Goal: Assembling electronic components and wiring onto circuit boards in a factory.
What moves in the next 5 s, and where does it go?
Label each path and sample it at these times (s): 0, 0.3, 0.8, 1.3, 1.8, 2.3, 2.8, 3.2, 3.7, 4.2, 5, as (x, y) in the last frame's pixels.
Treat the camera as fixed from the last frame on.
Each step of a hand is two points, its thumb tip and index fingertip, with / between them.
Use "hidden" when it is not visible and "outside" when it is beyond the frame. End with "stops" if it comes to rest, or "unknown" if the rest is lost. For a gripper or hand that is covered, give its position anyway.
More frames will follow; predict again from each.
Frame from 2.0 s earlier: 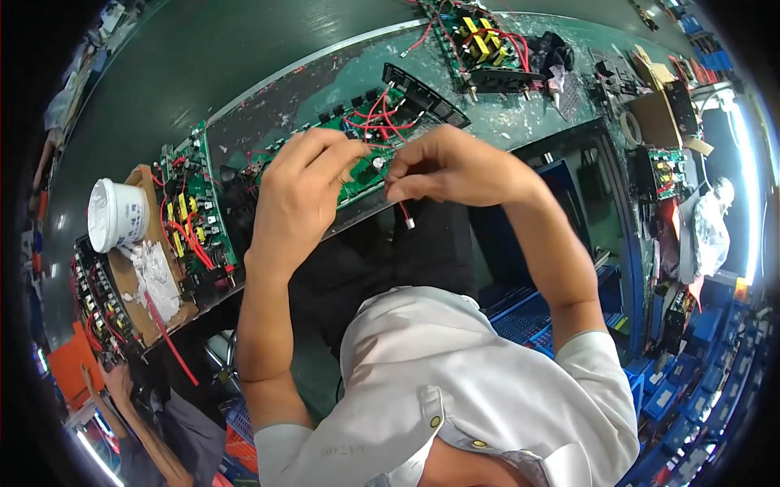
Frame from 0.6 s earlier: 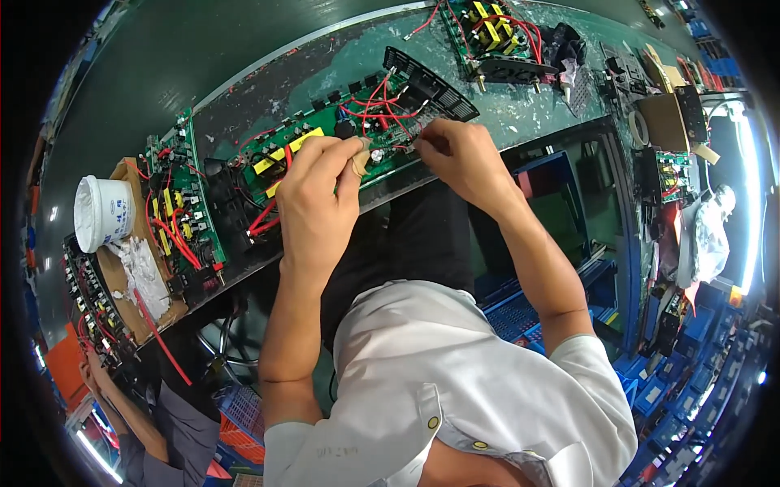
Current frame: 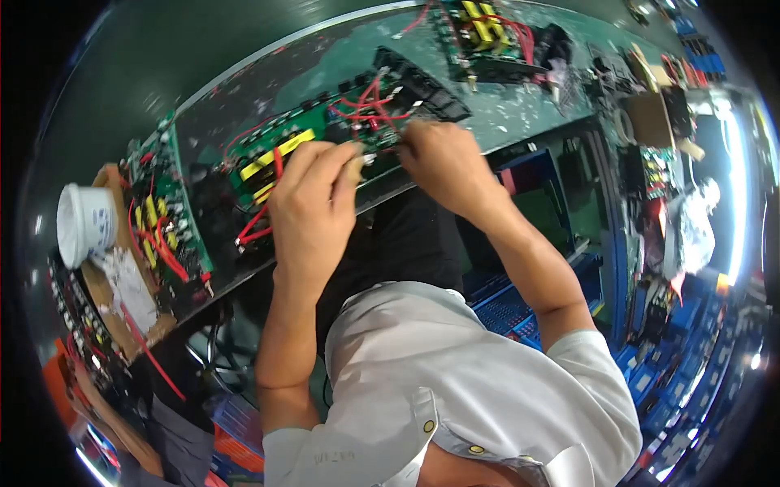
glue tube wrapped in black plastic: (555, 51) (555, 51) (557, 53) (560, 138) (468, 158) (466, 164) (466, 166) (464, 167) (480, 162) (591, 48) (549, 40)
left hand: (354, 165)/(353, 149) (342, 173)/(339, 154) (346, 178)/(343, 155) (362, 171)/(361, 143) (362, 158)/(361, 145) (367, 158)/(364, 147) (364, 159)/(363, 146) (365, 159)/(360, 144) (366, 157)/(361, 142) (335, 240)/(324, 202) (273, 263)/(263, 240)
right hand: (401, 151)/(413, 150) (434, 125)/(433, 109) (556, 61)/(555, 70) (548, 143)/(534, 142) (442, 158)/(439, 156) (441, 164)/(434, 163) (444, 166)/(436, 164) (441, 171)/(433, 162) (451, 158)/(443, 152) (590, 54)/(588, 65) (439, 60)/(444, 55)

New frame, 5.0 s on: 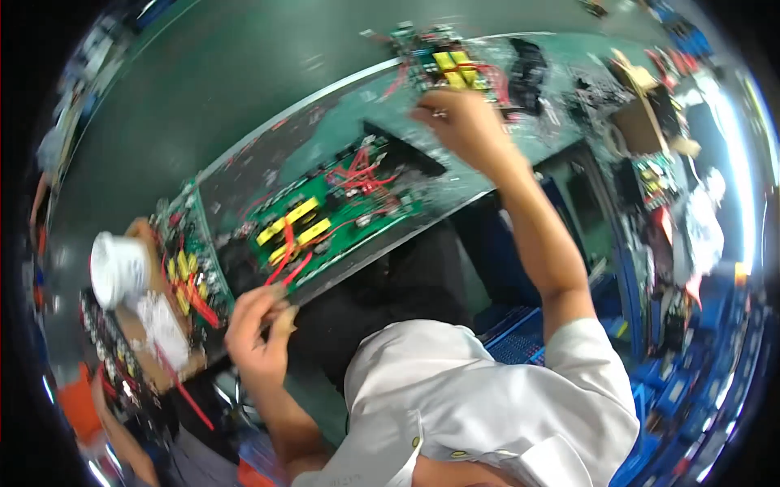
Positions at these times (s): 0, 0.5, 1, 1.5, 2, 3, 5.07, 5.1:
flat black alignment jig: (597, 95) (597, 95) (597, 95) (521, 80) (326, 280) (295, 167) (291, 181) (290, 182)
left hand: (289, 312)/(279, 292) (265, 313)/(257, 299) (264, 311)/(255, 296) (283, 278)/(243, 234) (314, 292)/(304, 276) (335, 226)/(317, 194) (328, 232)/(309, 198) (327, 232)/(310, 197)
right hand: (419, 115)/(424, 108) (545, 111)/(564, 124) (538, 108)/(549, 120) (544, 96)/(540, 72) (362, 271)/(339, 256) (318, 160)/(304, 158) (316, 160)/(299, 164) (318, 161)/(301, 164)

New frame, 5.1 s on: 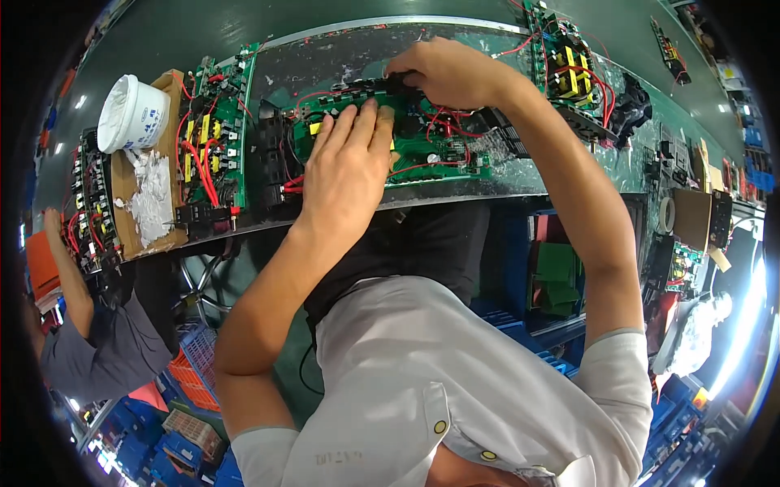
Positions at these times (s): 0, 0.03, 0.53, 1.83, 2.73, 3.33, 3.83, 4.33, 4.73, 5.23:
flat black alignment jig: (372, 88) (371, 88) (361, 92) (379, 99) (382, 190) (382, 174) (382, 168) (387, 160) (384, 166) (380, 165)
left hand: (387, 156)/(387, 113) (387, 156)/(388, 112) (395, 157)/(391, 113) (389, 152)/(385, 113) (344, 194)/(343, 177) (346, 183)/(327, 152) (355, 177)/(350, 147) (356, 171)/(343, 142) (356, 177)/(338, 160) (353, 172)/(338, 153)
right hand: (409, 80)/(388, 75) (410, 82)/(389, 77) (394, 88)/(367, 82) (430, 101)/(391, 87) (421, 189)/(425, 165) (411, 167)/(421, 151) (413, 168)/(418, 149) (415, 163)/(419, 144) (413, 168)/(414, 146) (406, 162)/(403, 135)

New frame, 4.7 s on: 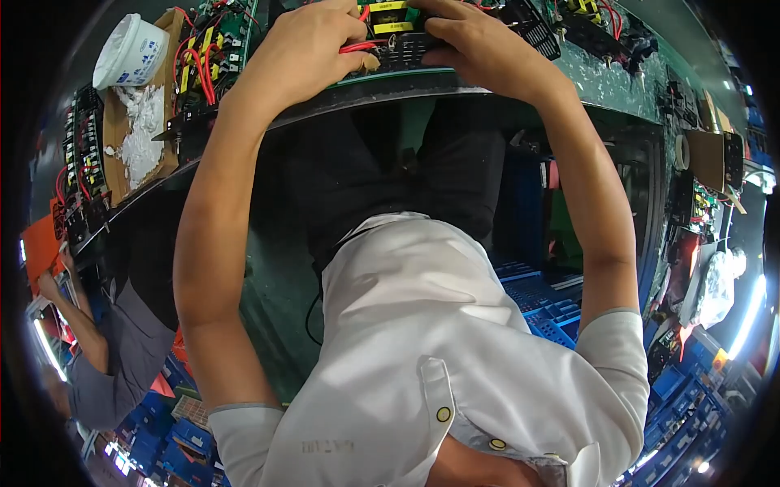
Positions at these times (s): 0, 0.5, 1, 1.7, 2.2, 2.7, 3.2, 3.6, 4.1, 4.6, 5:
green circuit board with yellow transformers, red wires and black end panels: (396, 27) (396, 27) (396, 27) (396, 27) (396, 27) (396, 27) (396, 27) hidden (77, 141) (80, 168) (77, 166)
flat black alignment jig: (402, 52) (405, 53) (404, 55) outside (679, 88) hidden hidden hidden hidden hidden hidden
left hand: (372, 60)/(352, 46) (369, 57)/(351, 41) (371, 57)/(352, 41) (242, 93)/(241, 64) (366, 200)/(358, 188) (319, 48)/(262, 14) (313, 35)/(271, 2) unknown
right hand: (433, 56)/(432, 37) (425, 50)/(420, 27) (429, 53)/(426, 32) (566, 64)/(567, 29) (657, 88)/(673, 89) (538, 53)/(546, 27) (540, 51)/(541, 42) outside (483, 42)/(483, 26) (477, 37)/(478, 24) (476, 50)/(475, 30)

